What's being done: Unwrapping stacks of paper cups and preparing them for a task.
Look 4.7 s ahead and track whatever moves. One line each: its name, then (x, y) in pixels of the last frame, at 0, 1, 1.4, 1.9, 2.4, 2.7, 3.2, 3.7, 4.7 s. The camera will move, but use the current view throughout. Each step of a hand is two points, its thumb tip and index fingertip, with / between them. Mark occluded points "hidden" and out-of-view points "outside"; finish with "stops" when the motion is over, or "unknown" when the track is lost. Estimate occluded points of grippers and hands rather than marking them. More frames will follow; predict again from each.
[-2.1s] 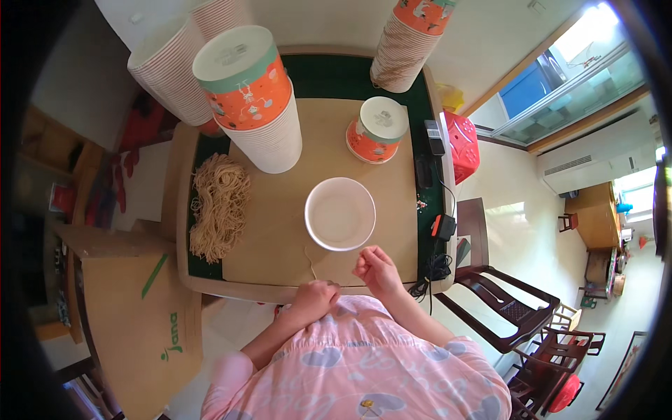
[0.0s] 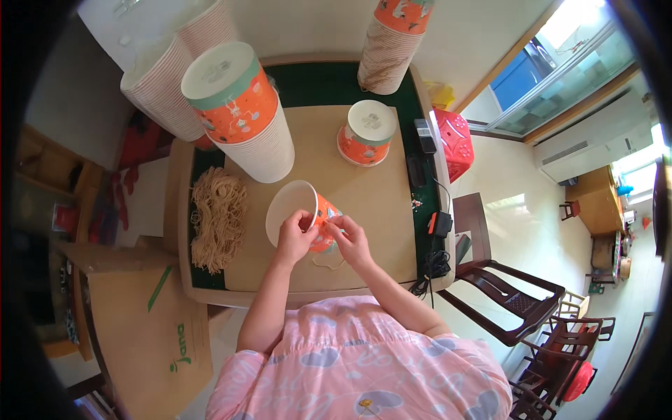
orange and white paper cup: (303, 217) (329, 189) (326, 190) (325, 190) (324, 191) (324, 191) (323, 192) (304, 217) (316, 221)
piece of tan twine: (330, 266) (345, 259) (344, 259) (344, 260) (344, 260) (343, 260) (344, 261) (341, 262) (335, 265)
left hand: (317, 225)/(315, 220) (348, 204)/(347, 199) (343, 208)/(344, 202) (343, 210)/(345, 203) (342, 211)/(344, 204) (343, 212)/(345, 205) (343, 213)/(345, 206) (335, 230)/(335, 225) (341, 226)/(340, 224)
right hand: (329, 226)/(327, 226) (359, 207)/(357, 205) (357, 208)/(356, 207) (354, 210)/(353, 211) (352, 211)/(352, 212) (353, 209)/(352, 209) (351, 210)/(350, 211) (339, 225)/(340, 225) (345, 230)/(347, 228)

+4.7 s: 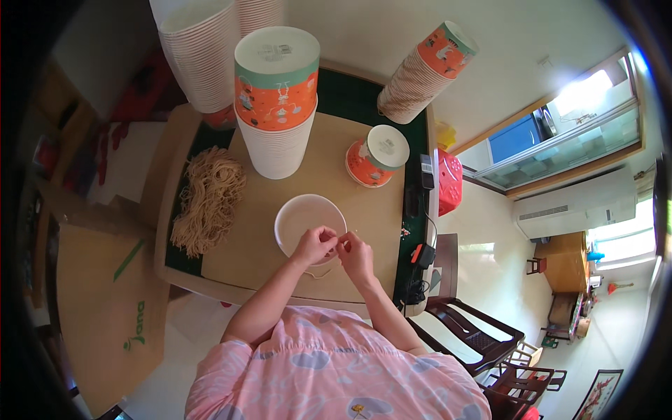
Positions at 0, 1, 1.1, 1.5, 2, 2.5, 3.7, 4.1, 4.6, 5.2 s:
orange and white paper cup: (310, 228) (308, 228) (307, 228) (308, 228) (307, 228) (302, 245) (300, 249) stops
piece of tan twine: (320, 275) (346, 240) (346, 237) (342, 240) (338, 246) (334, 245) (332, 246) (334, 243) (332, 246) (324, 248)
left hand: (333, 238)/(332, 237) (343, 240)/(341, 241) (342, 240)/(340, 239) (344, 241)/(340, 239) (334, 233)/(331, 241) (335, 239)/(335, 243) (329, 249)/(328, 247) (330, 244)/(328, 243) (330, 247)/(333, 249) (319, 247)/(320, 247)
right hand: (338, 243)/(340, 242) (348, 235)/(350, 232) (352, 232)/(353, 227) (347, 239)/(349, 235) (341, 245)/(345, 248) (333, 250)/(335, 248) stops

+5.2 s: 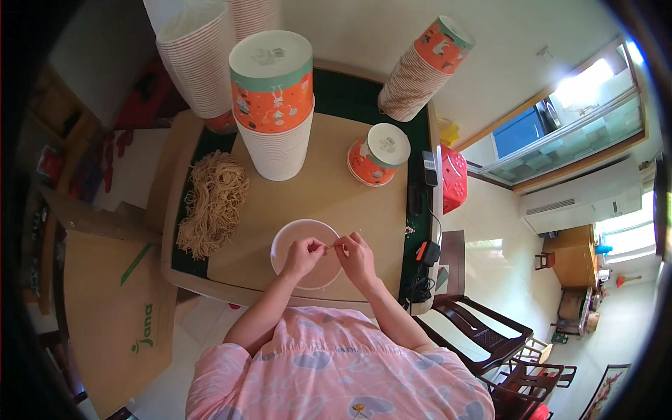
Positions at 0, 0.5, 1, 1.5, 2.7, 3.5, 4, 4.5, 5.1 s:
orange and white paper cup: (306, 252) (303, 252) (299, 250) (299, 251) (299, 251) (298, 253) (298, 254) (298, 254) (337, 240)
piece of tan twine: (329, 248) (331, 244) (326, 245) (324, 246) (335, 249) (346, 263) (348, 261) (351, 266) (315, 215)
left hand: (324, 247)/(324, 247) (330, 245)/(328, 244) (323, 246)/(322, 244) (318, 244)/(319, 245) (330, 251)/(333, 254) (352, 274)/(351, 278) (352, 271)/(352, 274) (362, 284)/(362, 285) (293, 233)/(300, 230)
right hand: (338, 247)/(338, 245) (336, 249)/(336, 246) (330, 247)/(331, 245) (329, 248)/(330, 247) (339, 250)/(341, 247) (335, 249)/(340, 248) (338, 255)/(341, 251) (338, 250)/(340, 247) (339, 201)/(335, 200)

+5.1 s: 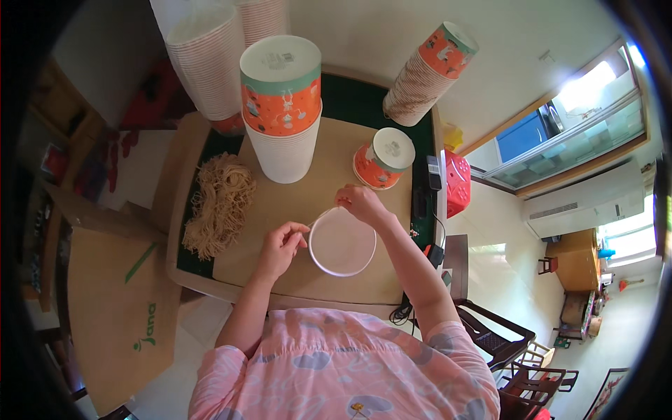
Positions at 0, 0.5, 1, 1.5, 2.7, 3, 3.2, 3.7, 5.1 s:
orange and white paper cup: (342, 241) (343, 242) (344, 240) (331, 239) (328, 238) (316, 223) (313, 217) (312, 219) (322, 215)
piece of tan twine: (321, 217) (311, 216) (312, 269) (315, 271) (351, 268) (350, 257) (333, 248) (329, 246) (298, 202)
left hand: (300, 234)/(306, 231) (283, 229)/(289, 224) (306, 260)/(314, 254) (323, 287)/(323, 283) (349, 268)/(350, 263) (333, 251)/(334, 246) (322, 239)/(321, 236) (326, 239)/(325, 234) (333, 236)/(338, 229)
right hand: (345, 203)/(340, 203) (344, 208)/(343, 202) (315, 295)/(309, 297) (363, 262)/(360, 257) (357, 270)/(358, 270) (352, 260)/(354, 260) (338, 248)/(340, 247) (333, 250)/(336, 248) (341, 250)/(344, 247)

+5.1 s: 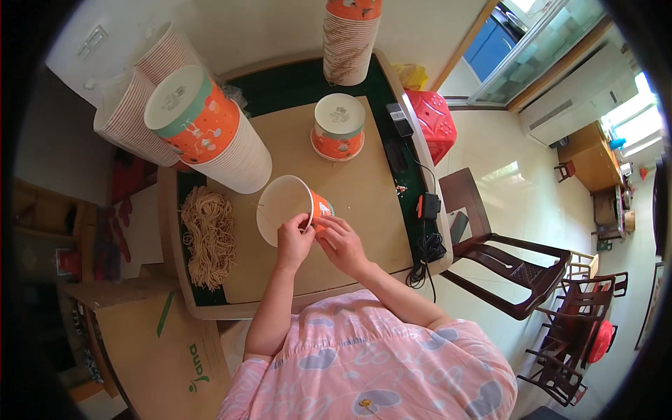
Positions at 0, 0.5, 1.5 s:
piece of tan twine: (260, 208) (261, 206) (317, 222)
right hand: (321, 237)/(322, 233) (322, 236)/(322, 232) (326, 224)/(328, 220)

